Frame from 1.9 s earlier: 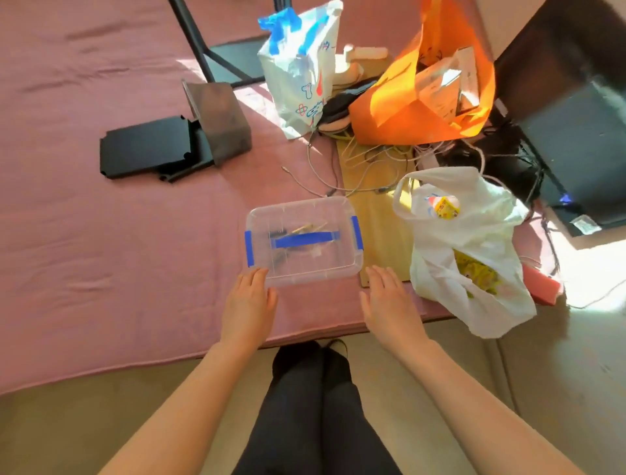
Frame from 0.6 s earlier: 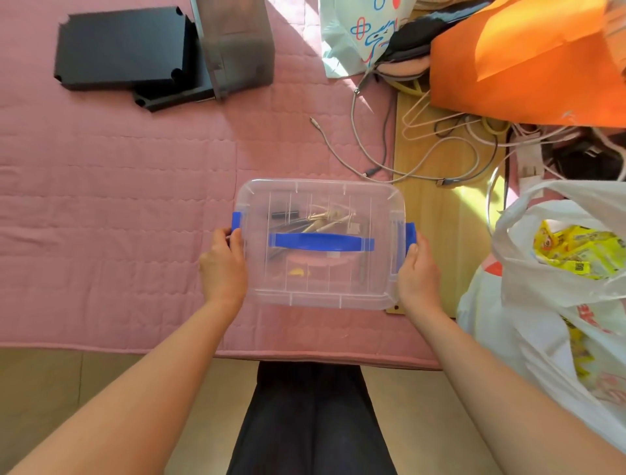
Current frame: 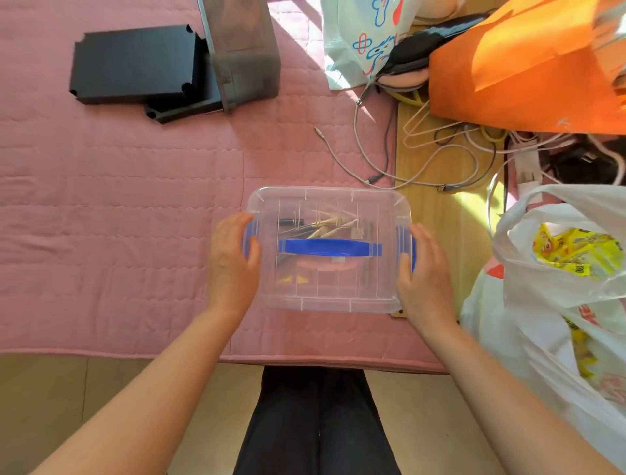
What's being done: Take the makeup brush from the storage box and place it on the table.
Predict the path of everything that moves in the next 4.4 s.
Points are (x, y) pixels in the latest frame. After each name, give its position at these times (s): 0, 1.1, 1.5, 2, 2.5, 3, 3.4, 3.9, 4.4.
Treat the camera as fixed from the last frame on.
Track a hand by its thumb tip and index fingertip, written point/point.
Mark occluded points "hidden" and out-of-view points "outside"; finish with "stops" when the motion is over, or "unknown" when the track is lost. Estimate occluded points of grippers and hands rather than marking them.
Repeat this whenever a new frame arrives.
clear lid with blue handle: (329, 249) (330, 203) (332, 134) (332, 156) (332, 164) stops
left hand: (252, 238)/(250, 214) (306, 208)/(311, 189) (311, 143)/(312, 127) (310, 159)/(315, 149) (306, 162)/(314, 152) (290, 159)/(296, 152) (304, 228)/(312, 222) (312, 269)/(327, 250) (322, 244)/(327, 242)
right hand: (407, 253)/(413, 224) (350, 216)/(351, 195) (349, 141)/(349, 124) (351, 162)/(347, 147) (357, 166)/(348, 144) (354, 172)/(352, 150) (353, 248)/(347, 223) (357, 261)/(350, 232) (363, 272)/(358, 244)

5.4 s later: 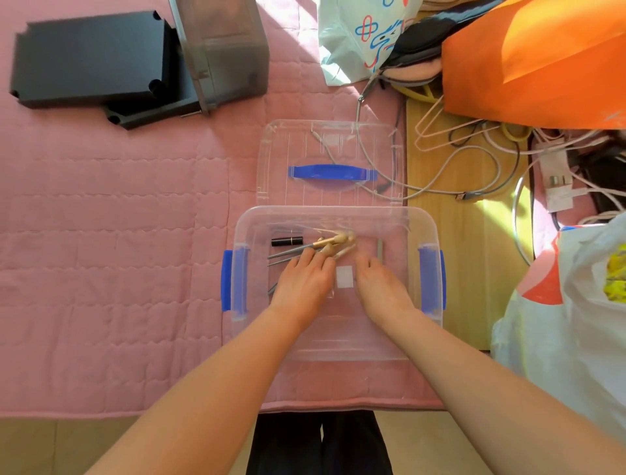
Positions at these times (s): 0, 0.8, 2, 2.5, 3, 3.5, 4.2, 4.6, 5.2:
white and gray makeup pencil: (336, 256) (317, 270) (307, 260) (301, 254) (301, 258) (306, 251) (309, 255) (293, 308) hidden
slim gray makeup pencil: (379, 257) (381, 260) (365, 264) (341, 274) (340, 275) (355, 269) (371, 270) (399, 320) hidden
short black cosmetic tube: (287, 241) (287, 241) (287, 241) (287, 241) (287, 241) (285, 244) (308, 260) (308, 308) outside
left hand: (314, 292)/(324, 271) (299, 287)/(302, 280) (306, 268)/(298, 272) (291, 264)/(291, 268) (293, 267)/(293, 272) (288, 260)/(289, 245) (305, 267)/(300, 264) (320, 298)/(321, 307) outside
right hand: (370, 288)/(362, 265) (367, 284)/(369, 267) (369, 277)/(374, 263) (326, 275)/(329, 277) (327, 273)/(325, 280) (346, 266)/(346, 271) (358, 267)/(359, 275) (367, 303)/(366, 313) outside

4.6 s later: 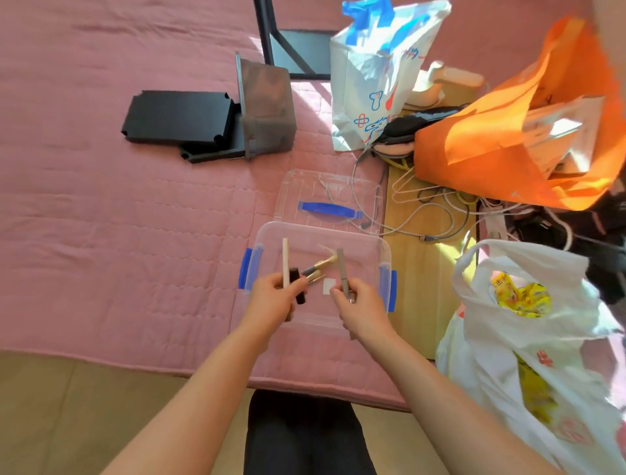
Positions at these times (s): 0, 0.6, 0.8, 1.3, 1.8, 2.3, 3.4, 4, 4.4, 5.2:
white and gray makeup pencil: (287, 274) (181, 403) outside outside outside outside outside outside outside outside
slim gray makeup pencil: (345, 289) (284, 358) (231, 393) outside outside outside outside outside outside outside
short black cosmetic tube: (296, 285) (167, 444) outside outside outside outside hidden outside outside outside
left hand: (304, 278)/(304, 285) (158, 439)/(185, 419) outside outside unknown
right hand: (333, 286)/(332, 294) (236, 404)/(218, 419) outside outside outside outside unknown

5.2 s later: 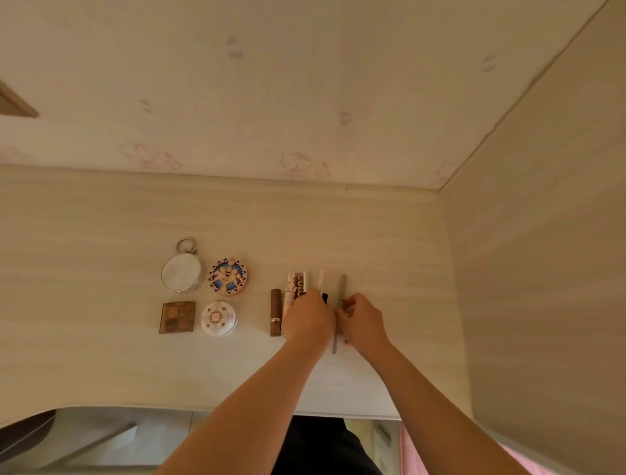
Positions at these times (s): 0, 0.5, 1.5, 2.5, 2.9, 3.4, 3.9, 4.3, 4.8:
slim gray makeup pencil: (339, 313) (333, 309) (323, 291) stops
small orange eyeshadow case: hidden hidden (361, 318) (355, 310) stops
small taupe eyeshadow case: hidden hidden (393, 317) (375, 308) stops
left hand: (320, 301)/(318, 302) (317, 299)/(315, 297) (357, 317)/(367, 309) (349, 302)/(353, 291) (333, 319)/(340, 312) (323, 370)/(327, 351) (343, 422)/(351, 392) outside/(363, 474) outside
right hand: (334, 308)/(341, 309) (340, 301)/(335, 301) (394, 320)/(386, 308) (377, 301)/(382, 286) (389, 316)/(387, 305) (391, 356)/(389, 335) (400, 434)/(405, 407) outside outside

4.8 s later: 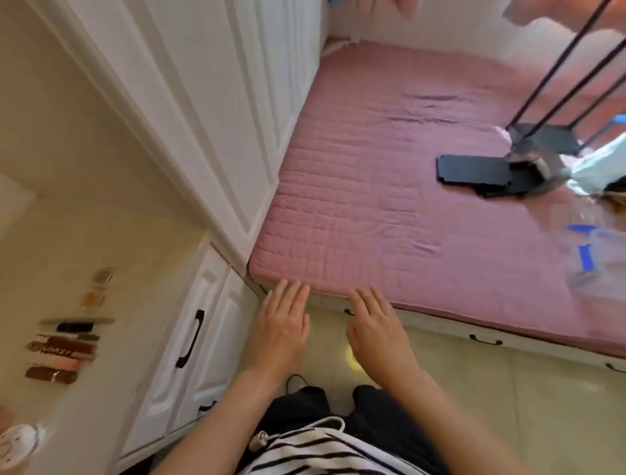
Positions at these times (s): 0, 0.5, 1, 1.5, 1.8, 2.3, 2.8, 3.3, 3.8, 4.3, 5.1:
gray-handled makeup brushes, wide and small-tipped: hidden hidden hidden (591, 275) (591, 275) (591, 275) (591, 275) (591, 275) (591, 275) (588, 276) (616, 285)
left hand: (304, 313)/(303, 289) (521, 354)/(526, 332) outside outside outside outside outside outside (596, 262)/(589, 263) (582, 261)/(581, 264) (589, 264)/(586, 263)
right hand: (354, 323)/(354, 293) (544, 387)/(561, 365) outside outside outside outside outside outside (621, 277)/(615, 279) (599, 270)/(600, 277) (616, 269)/(618, 274)

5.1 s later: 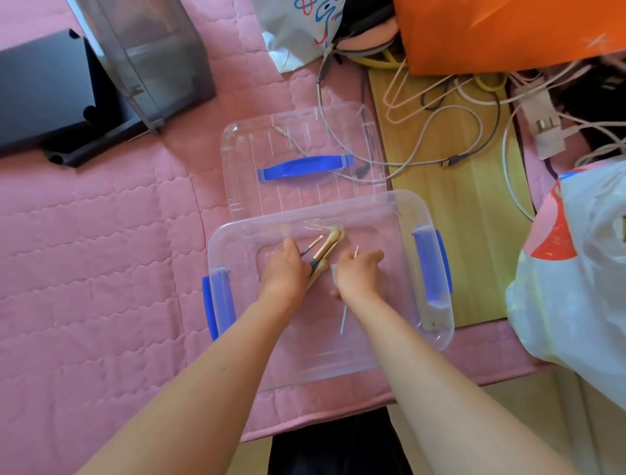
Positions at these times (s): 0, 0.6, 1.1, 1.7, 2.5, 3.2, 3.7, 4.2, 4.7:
gray-handled makeup brushes, rounded and fine-tipped: (312, 261) (301, 262) (300, 256) (301, 261) (296, 270) outside hidden hidden hidden
gray-handled makeup brushes, wide and small-tipped: (349, 291) (337, 284) (346, 278) (326, 261) (367, 293) outside hidden hidden hidden
left hand: (298, 262)/(296, 259) (291, 266)/(288, 263) (294, 263)/(286, 260) (298, 263)/(295, 272) (298, 276)/(309, 288) unknown
right hand: (346, 256)/(354, 262) (351, 258)/(362, 262) (372, 244)/(372, 253) (327, 256)/(340, 254) (352, 266)/(337, 270) outside unknown

